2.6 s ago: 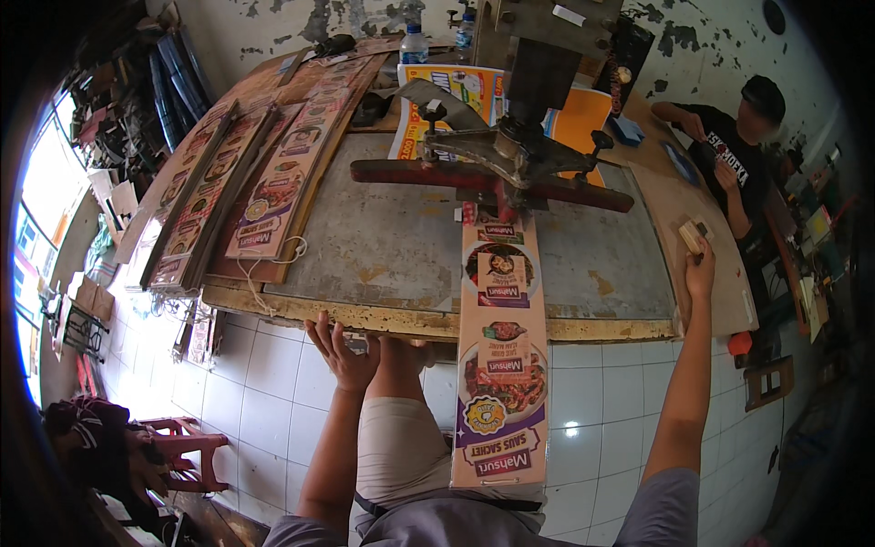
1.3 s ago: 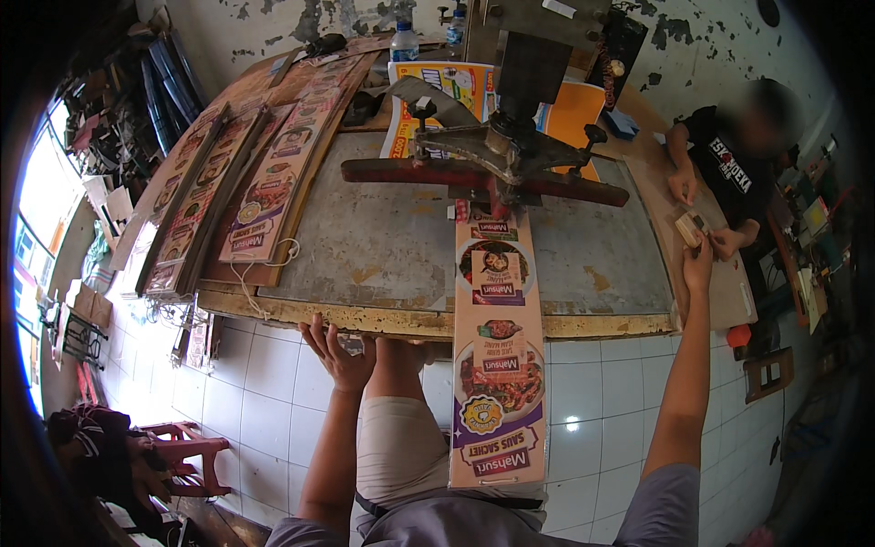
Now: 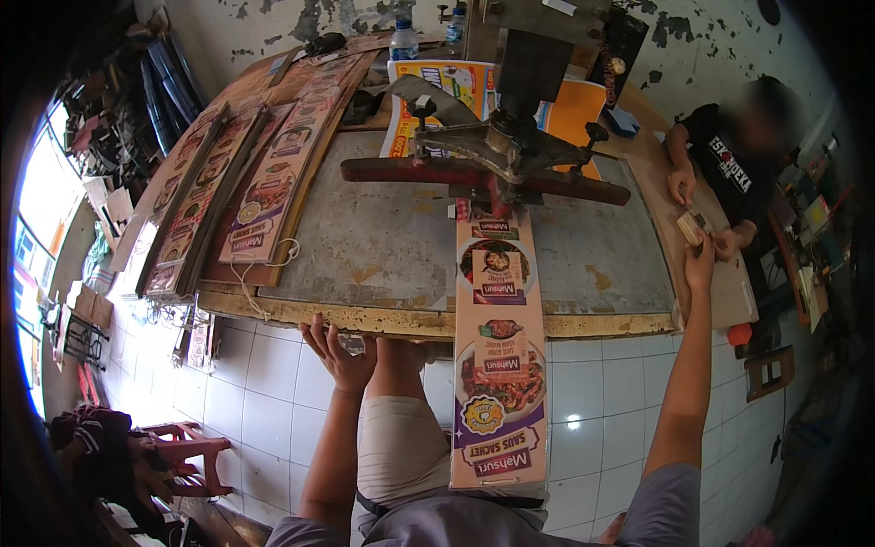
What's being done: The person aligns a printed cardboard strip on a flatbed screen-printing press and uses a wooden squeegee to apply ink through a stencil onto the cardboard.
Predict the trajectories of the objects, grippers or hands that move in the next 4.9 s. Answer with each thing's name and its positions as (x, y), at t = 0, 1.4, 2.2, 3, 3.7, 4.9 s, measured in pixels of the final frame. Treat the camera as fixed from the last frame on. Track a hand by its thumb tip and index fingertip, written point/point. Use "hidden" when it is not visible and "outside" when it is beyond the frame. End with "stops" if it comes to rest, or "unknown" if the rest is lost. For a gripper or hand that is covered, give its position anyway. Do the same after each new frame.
small wooden block squeegee: (692, 227) (692, 227) (693, 229) (696, 233) (715, 270) (715, 270)
right hand: (688, 244)/(698, 227) (687, 244)/(698, 227) (686, 244)/(697, 227) (685, 244)/(698, 229) (679, 276)/(701, 257) (541, 411)/(553, 369)

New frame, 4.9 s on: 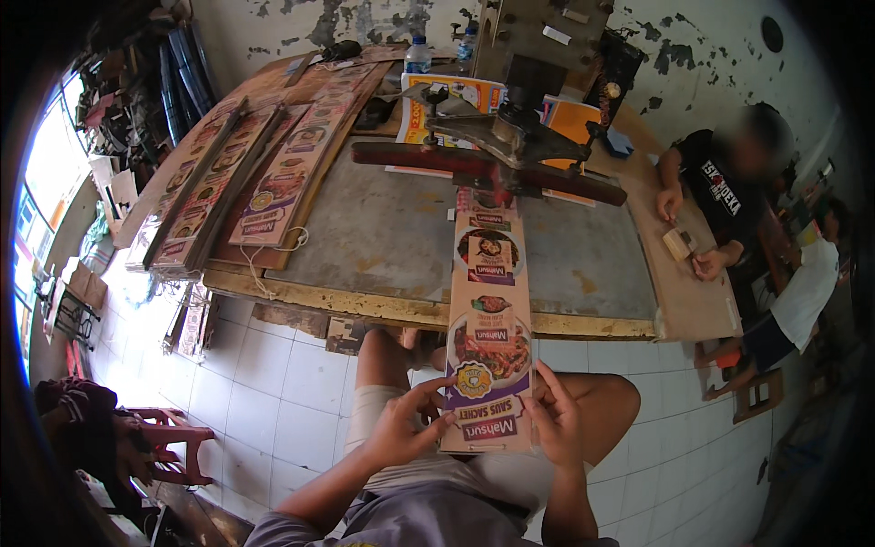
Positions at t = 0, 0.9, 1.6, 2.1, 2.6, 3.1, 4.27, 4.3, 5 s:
printed Mahsuri cardboard strip: (489, 315) (489, 294) (493, 307) (496, 314) (497, 318) (497, 319) stops
left hand: (449, 419)/(450, 378) (450, 368)/(450, 335) (457, 350)/(462, 320) (455, 354)/(460, 328) (456, 355)/(457, 326) (450, 355)/(458, 325) (446, 361)/(455, 332) stops
right hand: (527, 400)/(539, 361) (538, 349)/(546, 323) (526, 308)/(535, 282) (523, 321)/(529, 291) (523, 318)/(527, 288) unknown

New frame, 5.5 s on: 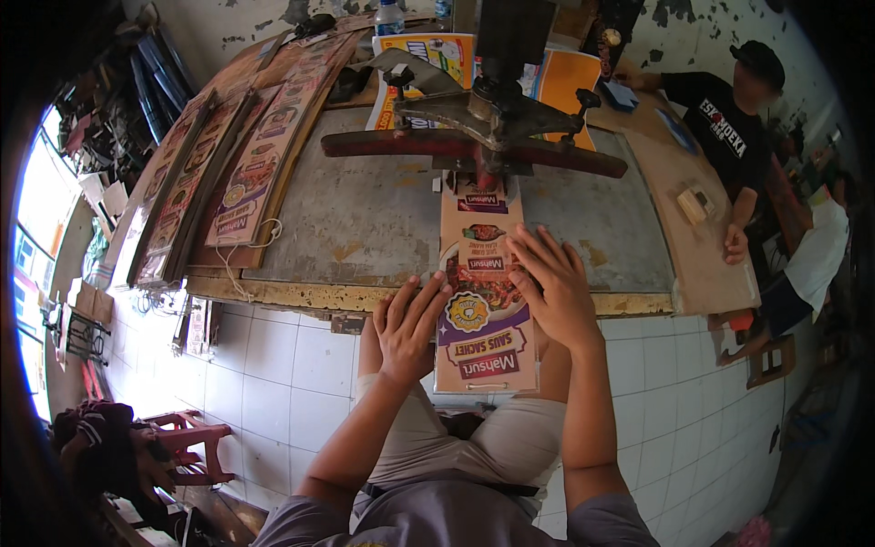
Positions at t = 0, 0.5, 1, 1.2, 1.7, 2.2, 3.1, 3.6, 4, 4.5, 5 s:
small wooden block squeegee: (694, 205) (694, 205) (694, 205) (694, 205) (692, 203) (691, 204) (689, 206) (687, 205) (686, 205) (659, 234) (445, 336)
left hand: (440, 318)/(445, 286) (440, 318)/(444, 286) (440, 323)/(443, 289) (445, 323)/(459, 292) (451, 322)/(468, 301) (455, 322)/(470, 302) (456, 325)/(473, 302) (457, 324)/(473, 304) (456, 325)/(473, 303) (456, 324)/(477, 303) (454, 321)/(472, 297)

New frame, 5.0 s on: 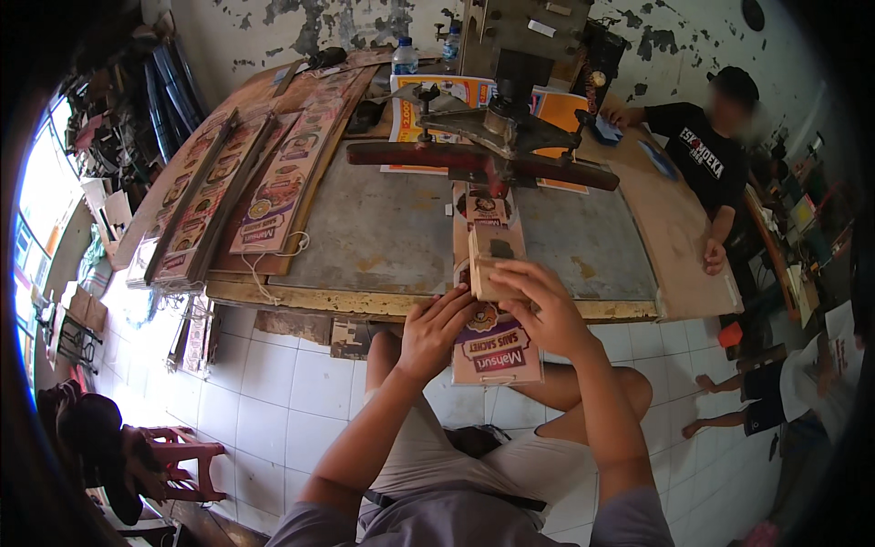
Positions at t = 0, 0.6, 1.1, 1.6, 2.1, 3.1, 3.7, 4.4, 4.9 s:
small wooden block squeegee: (495, 261) (486, 235) stops
left hand: (460, 323)/(476, 300) (461, 323)/(476, 302) (460, 323)/(476, 303) (461, 323)/(477, 304) (461, 322)/(476, 304) (459, 321)/(476, 303) (459, 326)/(473, 303) (422, 380)/(415, 360) (416, 377)/(419, 365)
right hand: (506, 306)/(496, 277) (494, 257)/(482, 232) (494, 254)/(482, 230) (497, 251)/(495, 232) (497, 250)/(495, 231) (496, 250)/(497, 230) (500, 248)/(526, 226) (497, 252)/(514, 225) (517, 225)/(522, 215)

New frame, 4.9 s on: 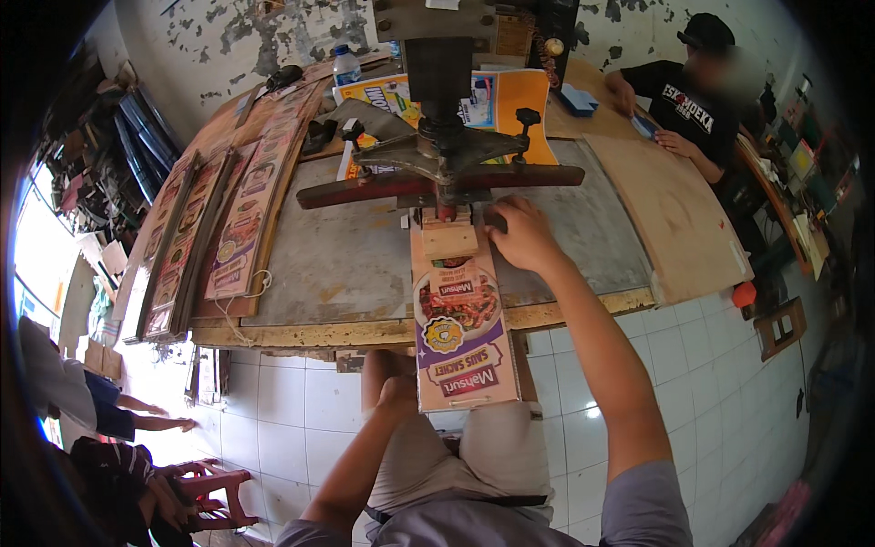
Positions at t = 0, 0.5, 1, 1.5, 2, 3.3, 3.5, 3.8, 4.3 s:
left hand: (416, 389)/(419, 376) (386, 377)/(382, 365) (416, 347)/(421, 322) stops
right hand: (486, 225)/(492, 212) (475, 216)/(485, 195) (468, 209)/(479, 189) (470, 205)/(477, 188) (472, 206)/(478, 183) (477, 207)/(479, 191) (475, 205)/(479, 190) (475, 204)/(478, 184) (479, 206)/(485, 188)

